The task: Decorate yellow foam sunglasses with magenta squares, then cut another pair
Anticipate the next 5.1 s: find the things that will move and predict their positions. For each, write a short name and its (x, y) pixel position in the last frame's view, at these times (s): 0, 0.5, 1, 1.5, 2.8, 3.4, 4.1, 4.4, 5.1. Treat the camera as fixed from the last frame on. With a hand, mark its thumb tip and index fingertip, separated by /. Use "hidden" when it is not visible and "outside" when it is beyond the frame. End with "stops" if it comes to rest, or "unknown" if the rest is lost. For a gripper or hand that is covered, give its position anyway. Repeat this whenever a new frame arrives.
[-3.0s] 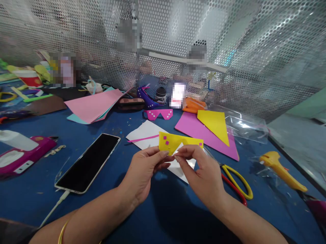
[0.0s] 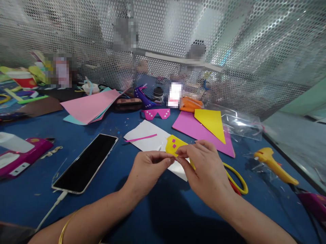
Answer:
yellow foam sunglasses: (179, 144) (179, 145) (180, 144) (179, 144) (179, 149) (178, 149) (179, 151) (183, 153) (184, 153)
right hand: (180, 155)/(178, 156) (179, 156)/(178, 157) (185, 150)/(183, 152) (180, 154)/(180, 158) (181, 153)/(182, 158) (180, 153)/(181, 157) (184, 152)/(183, 149) (181, 156)/(182, 145) (186, 149)/(183, 144)

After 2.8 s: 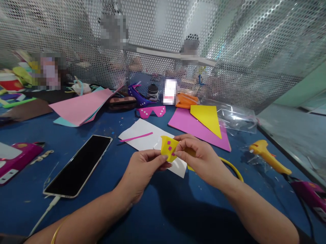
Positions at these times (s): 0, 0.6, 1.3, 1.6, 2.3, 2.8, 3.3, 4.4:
yellow foam sunglasses: (173, 147) (172, 147) (173, 149) (178, 150) (179, 150) (178, 153) (179, 153) (180, 151)
right hand: (176, 151)/(177, 156) (175, 150)/(176, 155) (178, 149)/(177, 147) (175, 153)/(177, 143) (180, 147)/(178, 141) (181, 148)/(179, 145) stops

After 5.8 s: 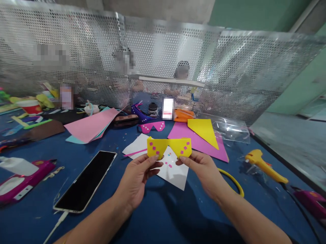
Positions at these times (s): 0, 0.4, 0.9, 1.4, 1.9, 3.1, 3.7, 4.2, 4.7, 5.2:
yellow foam sunglasses: (169, 144) (168, 146) (172, 149) (167, 146) (173, 151) (170, 145) (169, 147) (171, 150) (171, 150) (169, 148)
small magenta foam square: (157, 153) (158, 156) (161, 159) (156, 155) (163, 160) (159, 155) hidden hidden (160, 159) (158, 157)
left hand: (160, 154)/(159, 153) (162, 155)/(160, 156) (164, 159)/(165, 159) (160, 156)/(160, 157) (166, 161)/(168, 160) (161, 156)/(161, 156) (164, 156)/(162, 156) (165, 156)/(163, 157) (160, 150)/(161, 153) (154, 146)/(156, 149)
right hand: (179, 156)/(176, 159) (180, 155)/(179, 164) (177, 158)/(171, 157) (169, 195)/(166, 201) (173, 166)/(171, 165) (183, 151)/(180, 150) (182, 153)/(179, 151) (186, 150)/(183, 152) (190, 146)/(185, 145) (184, 151)/(182, 149)

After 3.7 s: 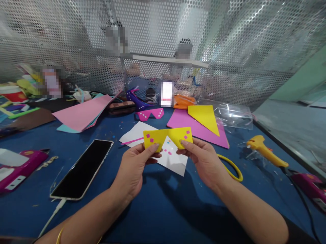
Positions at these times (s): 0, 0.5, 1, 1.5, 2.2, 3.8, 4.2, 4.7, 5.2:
yellow foam sunglasses: (168, 134) (168, 137) (169, 137) (171, 132) (188, 132) (153, 112) (155, 113) (150, 110) (153, 109)
left hand: (162, 143)/(160, 143) (163, 143)/(161, 145) (157, 138)/(158, 140) (151, 132)/(153, 137) (171, 130)/(171, 132) (149, 111)/(148, 108) (151, 111)/(150, 108) (147, 108)/(146, 104) (150, 104)/(147, 99)
right hand: (181, 140)/(178, 138) (186, 137)/(182, 139) (190, 133)/(184, 132) (183, 138)/(182, 136) (191, 133)/(188, 134) (220, 214)/(204, 221) (213, 217)/(196, 216) (190, 207)/(190, 209) (212, 127)/(214, 125)

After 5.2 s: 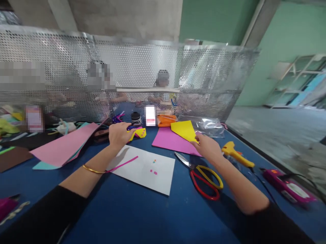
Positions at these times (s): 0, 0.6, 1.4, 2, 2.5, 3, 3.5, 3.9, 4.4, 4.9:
yellow foam sunglasses: (137, 134) (128, 149) stops
notched yellow foam sheet: (185, 129) (186, 129) (158, 147) (151, 144) (164, 152) (164, 153) (174, 153) (170, 147) (173, 142) (174, 129)
left hand: (136, 129)/(133, 125) (161, 157)/(161, 158) (151, 152)/(153, 151) (149, 152)/(150, 155) (161, 162)/(161, 167) (160, 160)/(160, 163) (163, 159)/(158, 149) (178, 180)/(160, 148) (164, 172)/(168, 158) (147, 154)/(148, 154)
right hand: (191, 142)/(193, 140) (194, 140)/(196, 137) (179, 160)/(183, 166) (175, 168)/(178, 168) (180, 162)/(175, 148) (180, 164)/(177, 150) (196, 154)/(176, 156) (184, 176)/(168, 166) (190, 157)/(181, 152) (209, 142)/(203, 137)

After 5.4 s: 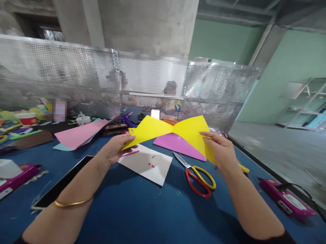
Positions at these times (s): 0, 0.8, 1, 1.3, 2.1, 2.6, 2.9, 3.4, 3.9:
notched yellow foam sheet: (173, 129) (152, 135) (144, 137) (142, 136) (169, 173) (167, 171) (181, 156) (192, 146) (194, 144)
left hand: (136, 138)/(138, 135) (135, 134)/(136, 133) (139, 136)/(140, 134) (139, 137)/(140, 137) (170, 170)/(166, 172) (169, 161)/(167, 168) (161, 157)/(159, 168) (150, 150)/(147, 154) (146, 144)/(142, 148)
right hand: (202, 137)/(201, 133) (171, 166)/(171, 147) (162, 180)/(162, 156) (191, 169)/(182, 167) (171, 161)/(168, 162) (170, 161)/(168, 161) (184, 149)/(183, 148) (198, 140)/(198, 139) (200, 139)/(200, 138)

